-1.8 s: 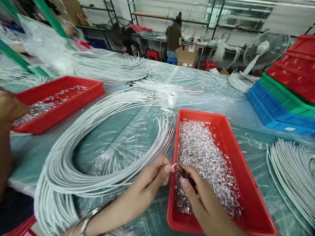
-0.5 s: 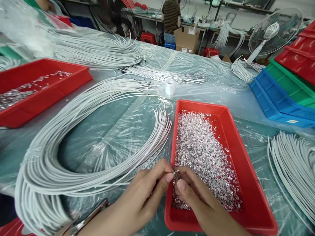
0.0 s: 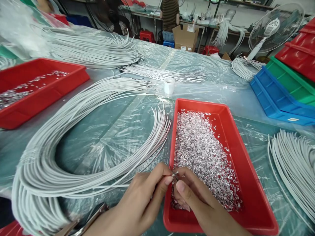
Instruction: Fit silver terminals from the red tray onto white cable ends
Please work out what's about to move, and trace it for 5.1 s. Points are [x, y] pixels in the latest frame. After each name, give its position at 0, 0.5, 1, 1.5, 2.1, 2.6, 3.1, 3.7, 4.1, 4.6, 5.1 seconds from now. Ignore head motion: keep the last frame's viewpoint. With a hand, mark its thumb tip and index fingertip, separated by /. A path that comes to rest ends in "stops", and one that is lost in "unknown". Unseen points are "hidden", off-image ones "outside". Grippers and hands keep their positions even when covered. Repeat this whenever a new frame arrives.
small dark metal snips: [176, 178] [180, 174] [194, 191] [193, 199] [196, 194] [196, 194] [196, 194] [196, 192] [201, 181] [201, 191] [201, 191]
white cable: [174, 176] [170, 176] [179, 183] [179, 187] [179, 191] [180, 198] [180, 205] [180, 204] [179, 190] [178, 185] [177, 184]
left hand: [167, 181]/[169, 190] [162, 180]/[163, 191] [172, 186]/[173, 197] [172, 189]/[172, 202] [173, 193]/[175, 201] [175, 200]/[174, 207] [174, 206]/[170, 217] [173, 205]/[169, 214] [175, 192]/[170, 207] [176, 184]/[167, 203] [177, 183]/[169, 201]
right hand: [177, 181]/[170, 185] [185, 178]/[176, 188] [182, 191]/[178, 186] [188, 194]/[178, 194] [185, 193]/[181, 202] [182, 196]/[185, 208] [182, 200]/[183, 209] [182, 198]/[182, 206] [186, 183]/[186, 192] [181, 189]/[180, 195] [183, 189]/[180, 197]

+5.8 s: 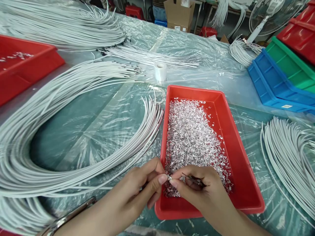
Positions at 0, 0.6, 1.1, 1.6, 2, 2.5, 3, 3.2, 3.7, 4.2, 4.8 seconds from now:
small dark metal snips: [195, 181] [196, 184] [195, 175] [196, 174] [222, 159] [220, 165] [223, 162] [221, 161] [219, 162] [209, 173] [212, 176]
white cable: [168, 178] [167, 173] [169, 175] [170, 175] [165, 171] [166, 174] [151, 220] [145, 233] [125, 216] hidden hidden
white cable: hidden hidden hidden hidden hidden [151, 153] [151, 153] [151, 153] [151, 153] [151, 153] [159, 151]
left hand: [166, 176]/[158, 194] [164, 173]/[160, 188] [167, 174]/[161, 187] [167, 175]/[163, 183] [162, 170]/[159, 189] [166, 170]/[155, 191] [157, 221]/[159, 229] [157, 233]/outside [143, 224]/[141, 219] [129, 231]/[132, 225] [147, 175]/[150, 169]
right hand: [172, 183]/[173, 194] [172, 188]/[175, 200] [174, 178]/[175, 189] [176, 178]/[180, 189] [203, 153]/[201, 159] [202, 156]/[224, 174] [206, 156]/[218, 173] [206, 156]/[215, 172] [201, 163]/[214, 171] [190, 176]/[199, 176] [196, 171]/[207, 183]

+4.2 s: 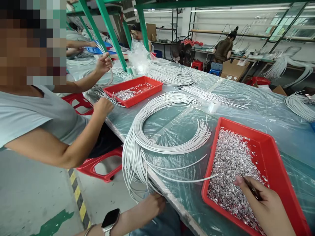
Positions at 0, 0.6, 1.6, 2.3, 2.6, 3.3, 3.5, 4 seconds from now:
small dark metal snips: [252, 188] [256, 189] [239, 182] [233, 182] [232, 180] [228, 175] [228, 176] [222, 175]
white cable: [199, 180] [202, 161] [223, 171] [222, 175] [224, 175] [222, 175] [222, 176] [219, 170]
left hand: [169, 205]/[168, 206] [199, 167]/[198, 166] [221, 171]/[231, 174] [221, 172]/[225, 176] [221, 172]/[228, 174] [216, 177]/[226, 176] [216, 177]/[224, 177] [217, 172]/[222, 169]
right hand: [234, 183]/[240, 190] [241, 179]/[249, 195] [235, 184]/[228, 177] [224, 180]/[220, 176] [227, 180]/[221, 176] [228, 175]/[217, 171] [228, 174]/[216, 171] [226, 177]/[214, 176]

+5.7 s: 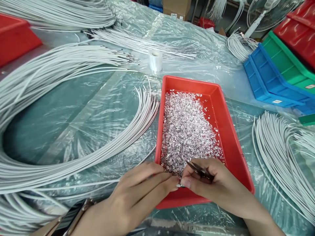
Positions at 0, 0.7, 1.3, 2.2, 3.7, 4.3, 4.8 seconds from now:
small dark metal snips: [200, 171] [198, 172] [207, 185] [200, 184] [203, 180] [203, 182] [203, 177]
white cable: [179, 186] [178, 191] [172, 175] [172, 174] [173, 175] [174, 176] [174, 179]
left hand: [164, 191]/[179, 181] [160, 192]/[177, 185] [170, 178]/[171, 181] [168, 176]/[170, 180] [165, 180]/[172, 178] [161, 185]/[172, 177] [159, 188]/[172, 181]
right hand: [180, 184]/[191, 191] [178, 189]/[190, 195] [182, 180]/[184, 181] [181, 178]/[178, 184] [180, 180]/[182, 191] [179, 181]/[181, 192] [178, 186]/[181, 194]

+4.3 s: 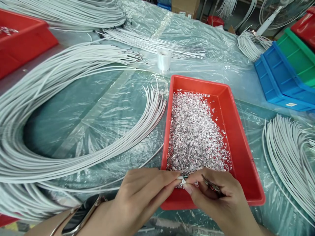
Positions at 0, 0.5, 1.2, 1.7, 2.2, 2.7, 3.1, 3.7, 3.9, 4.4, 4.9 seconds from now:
small dark metal snips: [212, 187] [212, 182] [237, 156] [240, 154] [240, 152] [234, 151] [231, 154] [207, 186] [199, 189] [191, 181] [185, 183]
white cable: [181, 178] [181, 181] [175, 170] [141, 141] [87, 217] outside outside hidden hidden hidden hidden
white cable: [154, 155] [154, 155] [154, 155] [154, 155] [154, 155] [154, 155] [151, 157] [165, 169] [167, 173] [164, 176] [166, 175]
left hand: [168, 186]/[180, 180] [167, 189]/[180, 183] [170, 175]/[181, 172] [142, 156]/[142, 140] [137, 184]/[148, 176] outside [144, 174]/[145, 166] [156, 185]/[164, 187] [162, 185]/[170, 189] [156, 185]/[164, 189] [160, 183]/[165, 194]
right hand: [187, 184]/[190, 196] [185, 188]/[189, 197] [214, 150]/[211, 151] [226, 149]/[217, 160] [222, 150]/[216, 154] [218, 151]/[215, 156] [218, 152]/[212, 161] [197, 187]/[191, 188] [186, 194]/[181, 185] [182, 186]/[178, 178] [176, 190]/[172, 181]

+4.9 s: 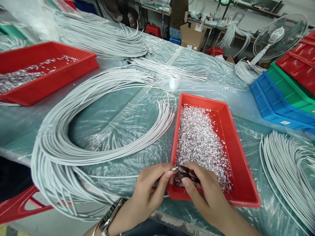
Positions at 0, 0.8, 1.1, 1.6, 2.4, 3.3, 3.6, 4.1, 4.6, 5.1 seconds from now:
small dark metal snips: [190, 174] [186, 176] [190, 178] [191, 180] [204, 186] [201, 191] [202, 190] [203, 186] [206, 180] [201, 175]
white cable: [174, 169] [177, 173] [178, 174] [178, 177] [180, 175] [185, 180] [187, 182] [188, 185] [187, 187] [187, 192]
left hand: [171, 171]/[174, 180] [172, 177]/[178, 177] [174, 177]/[179, 177] [172, 178]/[178, 182] [174, 178]/[181, 180] [176, 180]/[183, 180] [177, 179]/[183, 179] [181, 184]/[185, 178] [179, 183]/[186, 180] [178, 187]/[184, 184]
right hand: [182, 179]/[179, 173] [179, 179]/[176, 177] [180, 179]/[179, 185] [178, 180]/[178, 184] [186, 184]/[183, 173] [195, 186]/[188, 183] [198, 188]/[189, 186] [195, 188]/[192, 190] [189, 181]/[193, 191] [188, 186]/[193, 190]

